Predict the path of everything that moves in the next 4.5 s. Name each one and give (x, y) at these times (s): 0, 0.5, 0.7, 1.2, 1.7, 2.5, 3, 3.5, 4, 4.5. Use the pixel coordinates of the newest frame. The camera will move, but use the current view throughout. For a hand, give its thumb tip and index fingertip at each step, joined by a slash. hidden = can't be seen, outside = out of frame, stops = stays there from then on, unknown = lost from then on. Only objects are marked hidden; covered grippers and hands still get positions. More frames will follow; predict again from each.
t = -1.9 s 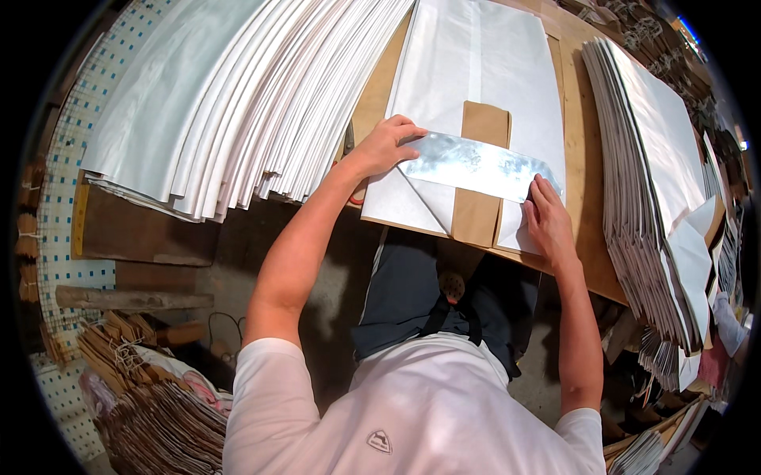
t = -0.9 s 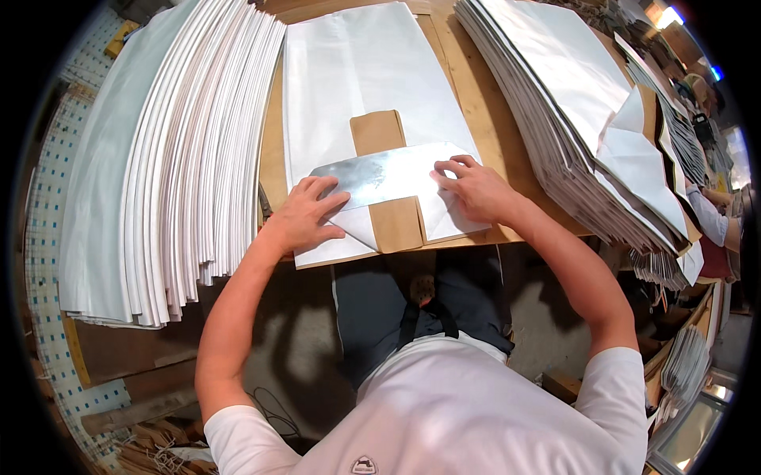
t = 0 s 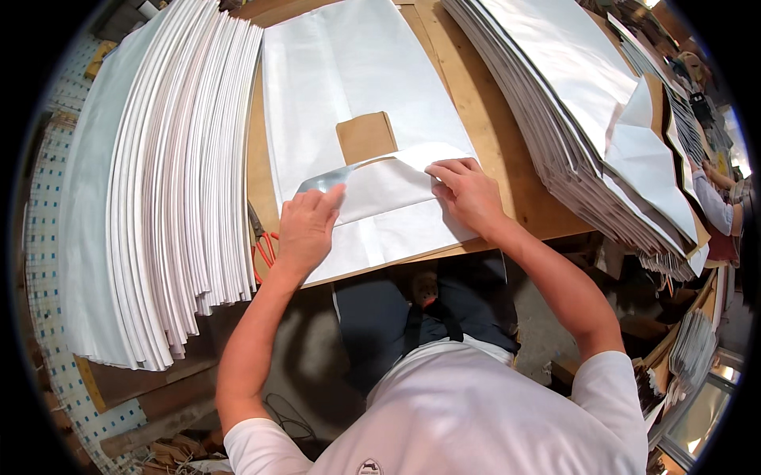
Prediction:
flat metal template plate: (333, 179) (335, 176) (365, 165) (365, 163) (341, 177) (300, 202) (300, 202) (300, 202) hidden hidden
white paper sack with brown lining: (359, 113) (356, 111) (355, 110) (341, 102) (349, 102) (347, 111) (355, 110) (351, 110) (352, 110) (357, 122)
left hand: (333, 212)/(339, 192) (331, 214)/(348, 189) (334, 207)/(346, 186) (323, 199)/(305, 155) (331, 197)/(343, 170) (371, 176)/(368, 154) (363, 202)/(365, 176) (387, 170)/(383, 152) (342, 199)/(334, 174) (340, 200)/(334, 173)
right hand: (440, 188)/(427, 169) (443, 195)/(419, 169) (425, 188)/(416, 173) (385, 178)/(399, 131) (422, 172)/(411, 153) (440, 178)/(418, 163) (337, 176)/(341, 151) (413, 161)/(417, 131) (410, 159)/(414, 132) (422, 158)/(425, 130)

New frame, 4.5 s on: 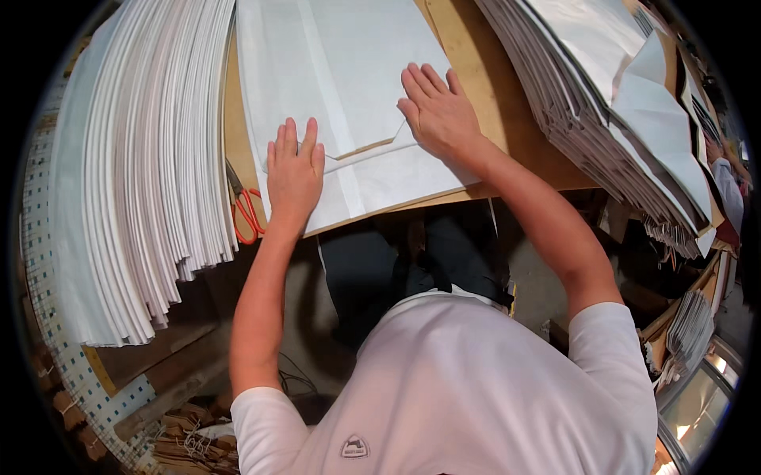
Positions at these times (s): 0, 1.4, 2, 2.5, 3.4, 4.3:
flat metal template plate: hidden (75, 118) (79, 213) (84, 238) stops
white paper sack with brown lining: (339, 71) (333, 62) outside (549, 21) (567, 20) (567, 20)
white paper sack with brown lining: (375, 188) (375, 188) (375, 188) (375, 188) (330, 83) (323, 64)
left hand: (320, 152)/(312, 125) (67, 279)/(66, 256) (96, 285)/(86, 272) (262, 211)/(258, 196) (281, 202)/(268, 183) (267, 178)/(267, 168)
right hand: (405, 103)/(409, 75) (448, 75)/(441, 88) unknown

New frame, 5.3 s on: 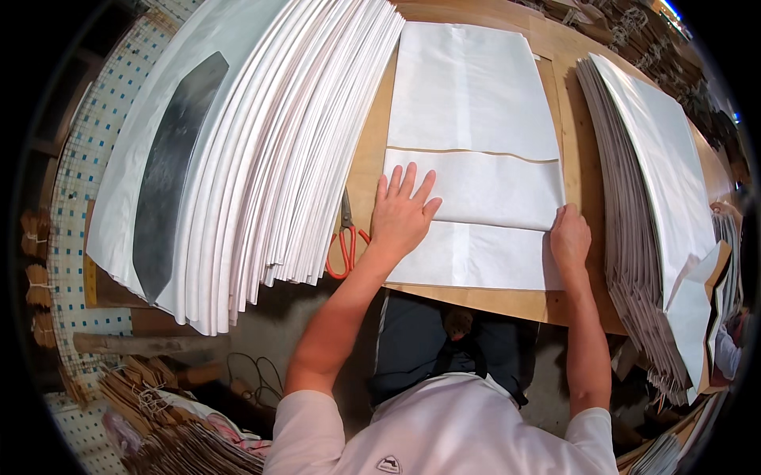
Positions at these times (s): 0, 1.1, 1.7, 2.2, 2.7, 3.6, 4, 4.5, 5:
left hand: (436, 201)/(432, 172) (432, 196)/(427, 167) (431, 197)/(426, 168) (429, 196)/(424, 167) (429, 197)/(425, 168) (395, 197)/(387, 170) (391, 200)/(386, 174) (402, 193)/(396, 169) (428, 179)/(408, 148)
right hand: (560, 209)/(563, 216) (561, 218)/(562, 209) (558, 218)/(560, 194) (553, 211)/(556, 188) (527, 195)/(548, 173) (522, 191)/(542, 167) (487, 211)/(503, 185) (498, 195)/(513, 166) (521, 191)/(541, 168)

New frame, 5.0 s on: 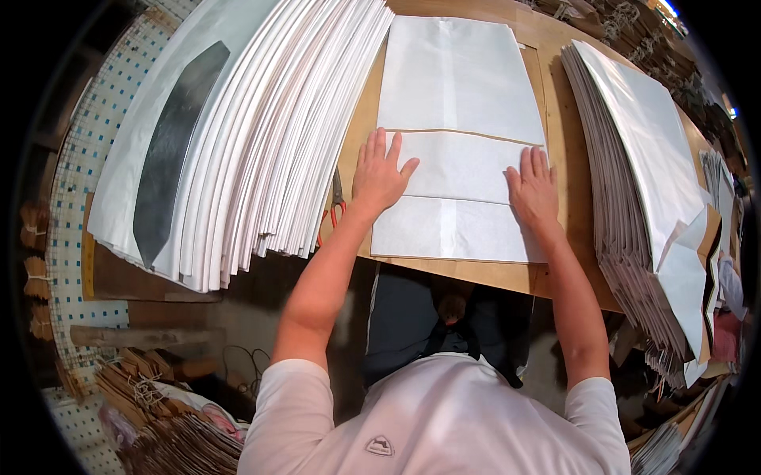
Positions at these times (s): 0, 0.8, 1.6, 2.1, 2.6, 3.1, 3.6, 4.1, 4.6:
white paper sack with brown lining: (458, 113) (472, 119) (481, 157) (462, 155) (473, 145) (475, 137) (479, 136) (481, 130) (482, 123)
left hand: (414, 162)/(395, 133) (432, 136)/(414, 110) (394, 257)/(395, 239) (345, 223)/(352, 203) (423, 252)/(432, 211) (426, 233)/(439, 212) (430, 193)/(428, 185) (438, 192)/(452, 185) (441, 183)/(445, 163)
right hand: (505, 171)/(524, 149) (559, 216)/(570, 201) (547, 256)/(539, 234) (548, 249)/(544, 234) (555, 238)/(554, 217) (549, 234)/(552, 213) (542, 207)/(575, 204) (540, 187)/(575, 195) (540, 200)/(573, 198)

